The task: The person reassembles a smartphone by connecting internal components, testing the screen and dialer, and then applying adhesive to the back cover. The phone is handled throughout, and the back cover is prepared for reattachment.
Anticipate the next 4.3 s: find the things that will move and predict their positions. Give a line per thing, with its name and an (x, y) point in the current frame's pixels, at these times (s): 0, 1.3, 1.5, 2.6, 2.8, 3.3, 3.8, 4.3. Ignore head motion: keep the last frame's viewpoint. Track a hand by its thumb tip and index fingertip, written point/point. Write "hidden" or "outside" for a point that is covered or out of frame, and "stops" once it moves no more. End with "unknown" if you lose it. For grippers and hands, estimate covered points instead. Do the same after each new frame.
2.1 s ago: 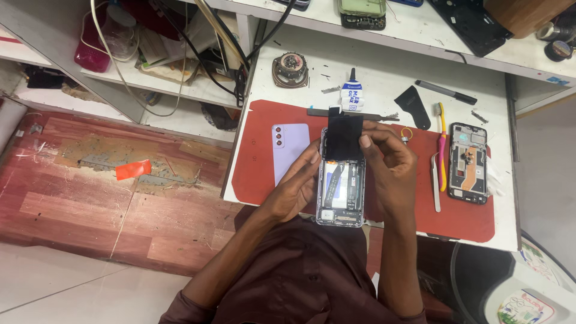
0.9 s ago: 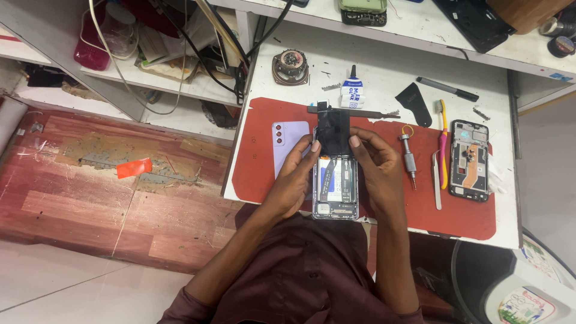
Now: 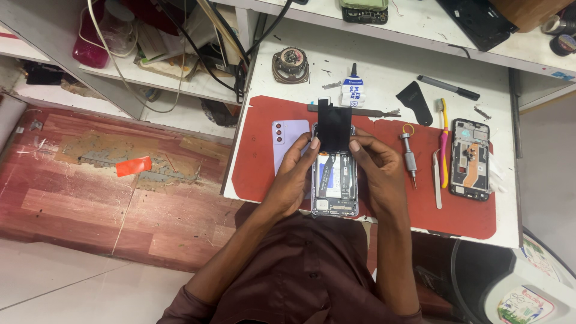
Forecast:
left hand: (314, 142)/(325, 135) (312, 140)/(325, 134) (313, 139)/(324, 131) (310, 143)/(317, 128) (311, 144)/(316, 127) (311, 147)/(314, 127) (308, 149)/(313, 127) (331, 164)/(312, 126)
right hand: (352, 145)/(347, 139) (350, 146)/(343, 136) (351, 144)/(344, 134) (361, 140)/(348, 133) (362, 140)/(348, 134) (359, 140)/(346, 133) (363, 139)/(347, 133) (346, 151)/(348, 131)

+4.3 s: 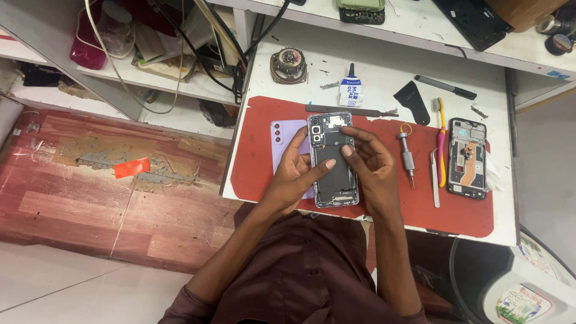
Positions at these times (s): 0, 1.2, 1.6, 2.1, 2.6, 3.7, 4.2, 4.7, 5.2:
smartphone without back cover: (333, 160) (340, 158) (321, 149) (316, 153) (309, 152) (319, 155) (319, 156) (321, 169) (327, 173)
left hand: (329, 163)/(310, 126) (352, 173)/(293, 93) (325, 152)/(252, 84) (280, 152)/(332, 142) (272, 145)/(324, 145) (285, 143)/(327, 135) (287, 147)/(311, 129) (303, 151)/(330, 151) (311, 158)/(326, 143)
right hand: (344, 150)/(346, 130) (382, 162)/(346, 157) (339, 189)/(333, 169) (331, 195)/(330, 173) (339, 197)/(330, 179) (323, 181)/(321, 163) (350, 172)/(332, 163) (356, 180)/(339, 179) (359, 172)/(338, 176)

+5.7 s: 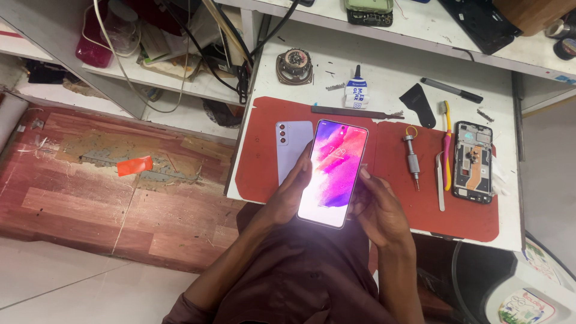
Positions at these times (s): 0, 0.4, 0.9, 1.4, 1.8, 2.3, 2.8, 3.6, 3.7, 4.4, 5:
smartphone without back cover: (332, 173) (328, 172) (329, 169) (327, 168) (325, 166) (320, 161) (320, 161) (355, 139) (359, 136) (340, 145) (336, 145)
left hand: (306, 161)/(326, 135) (294, 154)/(327, 135) (302, 151)/(331, 135) (304, 154)/(326, 128) (302, 149)/(326, 129) (294, 143)/(317, 120) (292, 139)/(316, 119) (319, 155)/(328, 137) (328, 162)/(332, 138) (329, 151)/(330, 134) (313, 145)/(319, 128)
right hand: (368, 172)/(349, 179) (360, 169)/(342, 185) (366, 171)/(349, 168) (352, 173)/(336, 171) (340, 182)/(329, 167) (322, 194)/(321, 157) (329, 193)/(324, 157) (376, 162)/(358, 135) (384, 152)/(362, 133) (344, 154)/(342, 139) (347, 153)/(362, 126)

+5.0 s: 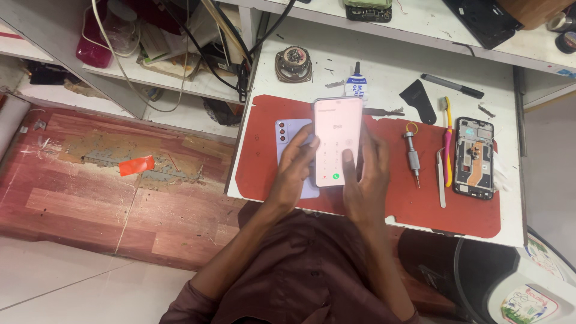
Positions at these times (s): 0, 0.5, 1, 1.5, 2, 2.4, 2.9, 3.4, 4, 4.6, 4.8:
smartphone without back cover: (337, 142) (328, 136) (327, 136) (324, 135) (323, 134) (324, 134) (328, 135) (324, 134) stops
left hand: (313, 142)/(319, 125) (297, 139)/(310, 121) (302, 139)/(313, 120) (300, 139)/(305, 120) (299, 138)/(307, 119) (301, 137)/(309, 120) (305, 140)/(314, 121) (301, 137)/(309, 119) stops
right hand: (348, 150)/(362, 123) (313, 179)/(332, 140) (309, 185)/(333, 141) (309, 201)/(332, 158) (303, 211)/(330, 163) (302, 206)/(326, 157) (308, 179)/(325, 138) (310, 199)/(326, 154) (313, 191)/(324, 150) (312, 198)/(329, 154) (317, 205)/(333, 165)

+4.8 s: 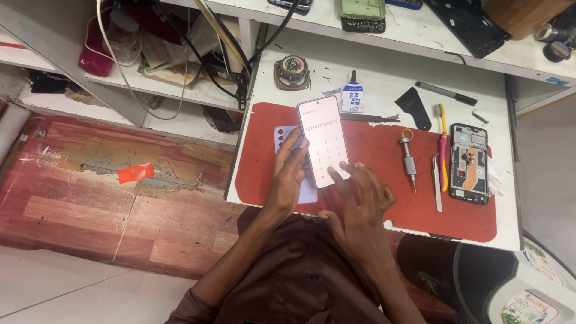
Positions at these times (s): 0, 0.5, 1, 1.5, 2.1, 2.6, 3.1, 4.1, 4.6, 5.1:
left hand: (300, 145)/(306, 127) (301, 145)/(307, 127) (302, 146)/(307, 127) (302, 145)/(305, 126) (319, 151)/(310, 124) stops
right hand: (318, 211)/(334, 172) (313, 211)/(332, 169) (306, 193)/(324, 150) (329, 204)/(340, 166) (310, 212)/(323, 173) (308, 213)/(322, 172) (310, 214)/(328, 170) (316, 209)/(327, 175) (319, 213)/(332, 173) (317, 212)/(322, 172)

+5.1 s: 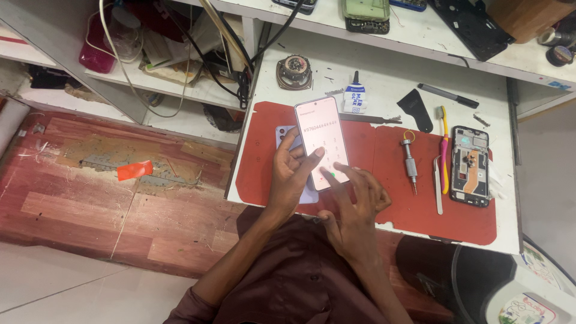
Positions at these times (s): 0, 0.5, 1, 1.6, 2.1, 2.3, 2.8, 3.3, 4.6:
right hand: (318, 212)/(324, 172) (327, 215)/(335, 171) (319, 217)/(320, 177) (322, 219)/(326, 174) (318, 219)/(326, 173) (314, 215)/(324, 174) (320, 215)/(334, 172) (316, 213)/(324, 174) (344, 207)/(346, 175)

